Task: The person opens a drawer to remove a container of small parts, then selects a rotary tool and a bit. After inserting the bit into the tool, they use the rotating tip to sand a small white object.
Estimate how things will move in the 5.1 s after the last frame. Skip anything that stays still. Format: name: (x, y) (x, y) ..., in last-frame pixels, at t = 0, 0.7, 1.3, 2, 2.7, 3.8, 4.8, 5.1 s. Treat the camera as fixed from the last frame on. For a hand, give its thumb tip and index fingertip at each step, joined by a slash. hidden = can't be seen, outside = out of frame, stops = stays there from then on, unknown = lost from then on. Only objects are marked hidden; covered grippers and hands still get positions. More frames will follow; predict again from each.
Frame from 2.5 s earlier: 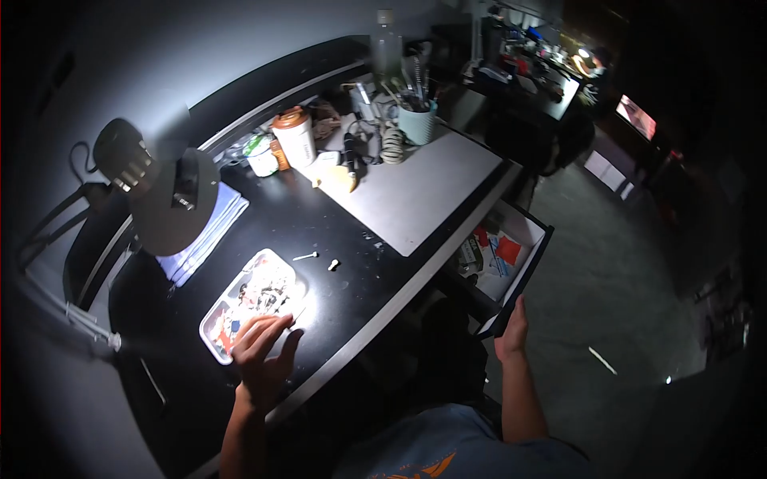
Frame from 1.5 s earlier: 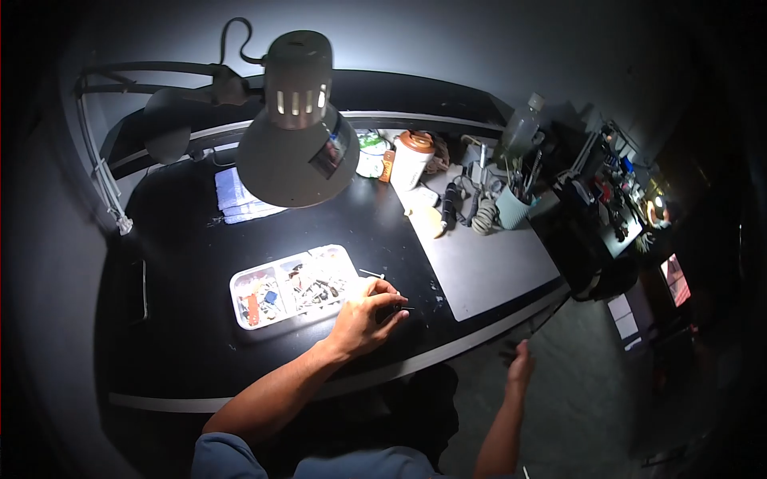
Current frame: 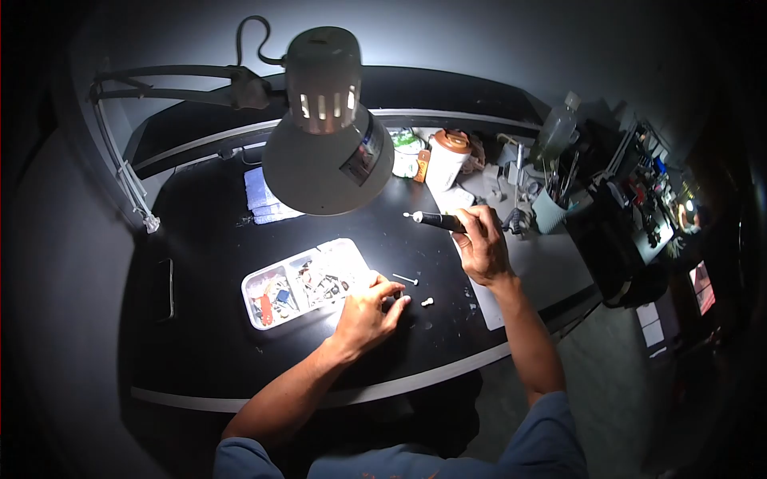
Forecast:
black rotary tool handpiece: (448, 223) (455, 229) (482, 223) (458, 230) (444, 226) (444, 227) (447, 220) (443, 225)
thin bit with small tip: (407, 216) (422, 196) (425, 192) (427, 187) (404, 188) (397, 194) (406, 183) (405, 183)
cutting disc bit: (401, 297) (415, 309) stops
left hand: (407, 302)/(404, 290) (443, 252)/(423, 219) (510, 229)/(506, 221) (465, 219)/(456, 213) (440, 211)/(433, 205) (431, 207)/(428, 204) (454, 214)/(443, 203) (446, 214)/(437, 204)
right hand: (457, 232)/(458, 210) (455, 241)/(462, 226) (464, 241)/(463, 231) (454, 252)/(471, 231) (457, 251)/(464, 232) (456, 246)/(469, 235) (475, 229)/(468, 233) (462, 237)/(464, 240)

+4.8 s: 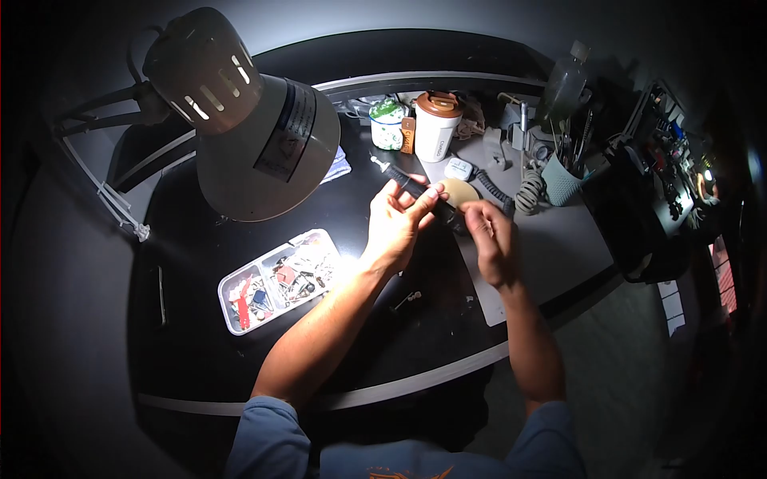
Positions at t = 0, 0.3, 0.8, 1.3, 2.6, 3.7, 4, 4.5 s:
black rotary tool handpiece: (429, 200) (426, 206) (429, 211) (428, 204) (446, 209) (456, 215) (455, 218) (447, 219)
thin bit with small tip: (375, 160) (376, 160) (373, 168) (378, 161) (412, 165) (437, 172) stops
left hand: (436, 193)/(424, 180) (427, 194)/(417, 182) (426, 197)/(418, 185) (430, 195)/(421, 183) (460, 212)/(457, 197) (468, 219)/(472, 213) (443, 191)/(442, 178) (421, 186)/(422, 183)
right hand: (465, 210)/(458, 214) (450, 220)/(454, 222) (449, 220)/(455, 217) (447, 223)/(453, 215) (443, 232)/(456, 210) (449, 241)/(445, 246) (447, 243)/(453, 247) (446, 242)/(452, 236)

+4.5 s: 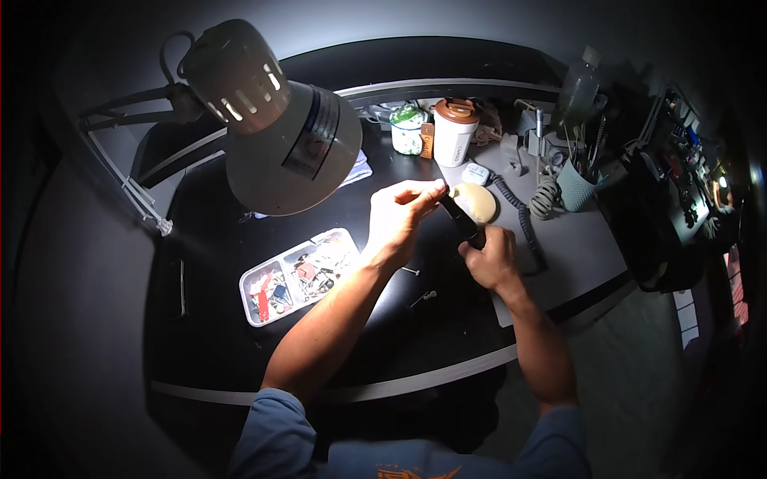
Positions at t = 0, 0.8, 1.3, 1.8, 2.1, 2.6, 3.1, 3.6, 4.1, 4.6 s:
black rotary tool handpiece: (463, 222) (470, 220) (463, 223) (472, 215) (474, 217) (458, 227) (468, 218) (464, 224) (446, 258) (443, 262)
thin bit with small tip: (448, 177) (449, 177) (451, 175) (453, 173) (462, 171) (417, 158) (412, 240) (408, 248) stops
cutting disc bit: (416, 303) (416, 303) (416, 303) (416, 303) (416, 303) (416, 303) (416, 303) (414, 305) (382, 262) (387, 263)
left hand: (437, 188)/(439, 186) (471, 220)/(478, 209) (441, 183)/(444, 175) (480, 212)/(480, 213) (478, 215)/(483, 219) (421, 170)/(423, 170) (409, 249)/(400, 240) (415, 316)/(412, 302) (374, 270)/(373, 259) (375, 269)/(375, 260)
right hand: (461, 243)/(468, 238) (470, 250)/(459, 255) (462, 247)/(467, 242) (463, 239)/(466, 244) (464, 258)/(468, 262) (459, 255)/(462, 256) (469, 240)/(474, 243) (464, 241)/(474, 241) (459, 269)/(466, 259) (456, 274)/(462, 264)

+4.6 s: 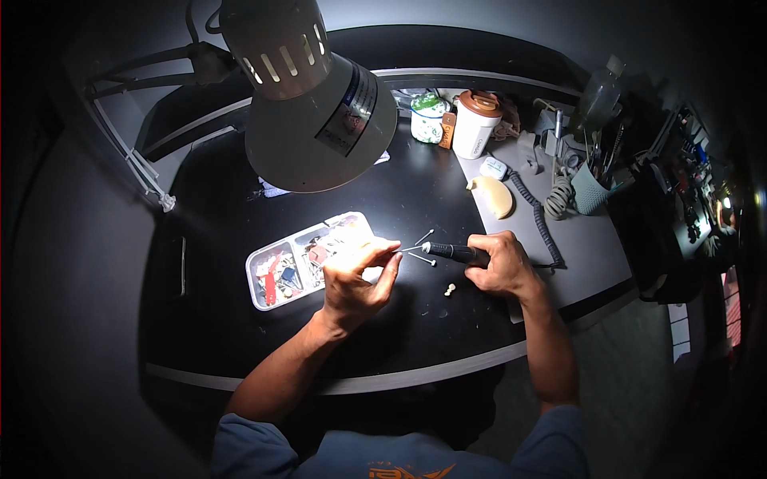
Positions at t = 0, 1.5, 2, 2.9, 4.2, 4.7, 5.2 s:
black rotary tool handpiece: (460, 254) (484, 238) (479, 222) (464, 226) (471, 239) stops
cutting disc bit: (407, 250) (460, 205) (458, 178) (430, 199) (426, 209) stops
left hand: (395, 256)/(396, 246) (488, 253)/(492, 228) (487, 227)/(484, 212) (413, 379)/(427, 357) (297, 402)/(300, 394) (283, 362)/(286, 352) (312, 274)/(313, 263)
right hand: (473, 266)/(480, 257) (486, 269)/(486, 274) (480, 252)/(472, 260) (463, 240)/(480, 229) (557, 351)/(573, 340) (494, 434)/(492, 432) (446, 438)/(451, 435)

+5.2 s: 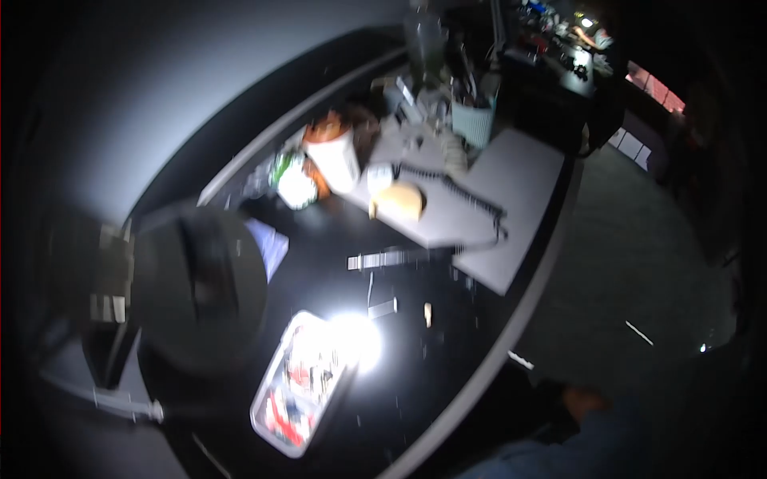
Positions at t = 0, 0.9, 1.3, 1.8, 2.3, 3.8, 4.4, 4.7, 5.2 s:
black rotary tool handpiece: (405, 257) (405, 257) (405, 257) (405, 257) (409, 253) (390, 271) (362, 258) (374, 300) (393, 324)
cutting disc bit: (352, 263) (352, 263) (352, 263) (352, 263) (356, 264) (342, 282) (326, 266) (344, 313) (376, 345)
small white dental piece: (428, 315) (428, 315) (428, 315) (428, 315) (428, 315) (394, 332) (360, 322) (351, 334) (354, 336)
left hand: (309, 386)/(303, 375) (380, 466)/(370, 460) (380, 466)/(370, 460) outside/(371, 473) outside (394, 338)/(388, 331) (363, 334)/(357, 325) (351, 343)/(344, 334) (355, 348)/(349, 331)
right hand: (532, 398)/(533, 393) (498, 350)/(496, 343) (541, 349)/(538, 353) (417, 243)/(409, 222) (408, 270)/(406, 247) (392, 280)/(389, 262) (365, 273)/(343, 249) (361, 321)/(355, 296) (375, 329)/(356, 326)

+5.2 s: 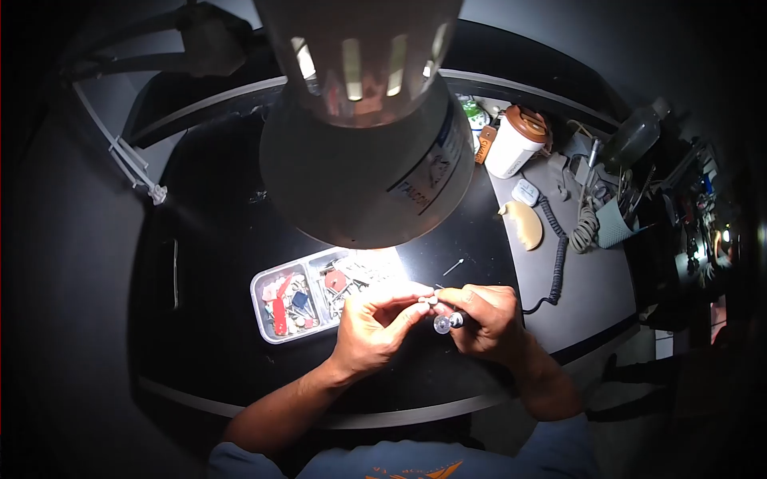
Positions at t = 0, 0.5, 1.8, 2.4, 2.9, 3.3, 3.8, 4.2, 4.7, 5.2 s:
black rotary tool handpiece: (467, 320) (469, 330) (464, 306) (459, 309) (459, 309) (459, 309) (458, 310) (482, 301) (480, 302) (477, 308)
cutting disc bit: (443, 325) (447, 340) (437, 292) (435, 295) (433, 296) (432, 296) (432, 297) (463, 288) (460, 290) (449, 299)
left hand: (423, 310)/(430, 293) (425, 313)/(428, 292) (423, 312)/(415, 296) (422, 314)/(415, 298) (422, 314)/(416, 300) (422, 314)/(415, 300) (422, 314)/(414, 300) (423, 318)/(423, 302) (424, 319)/(432, 303) (420, 310)/(429, 295)
right hand: (449, 310)/(443, 296) (440, 311)/(443, 302) (419, 319)/(465, 308) (415, 325)/(466, 312) (417, 326)/(467, 313) (417, 326)/(466, 314) (416, 325)/(466, 313) (437, 311)/(474, 303) (432, 314)/(472, 306) (434, 316)/(478, 309)

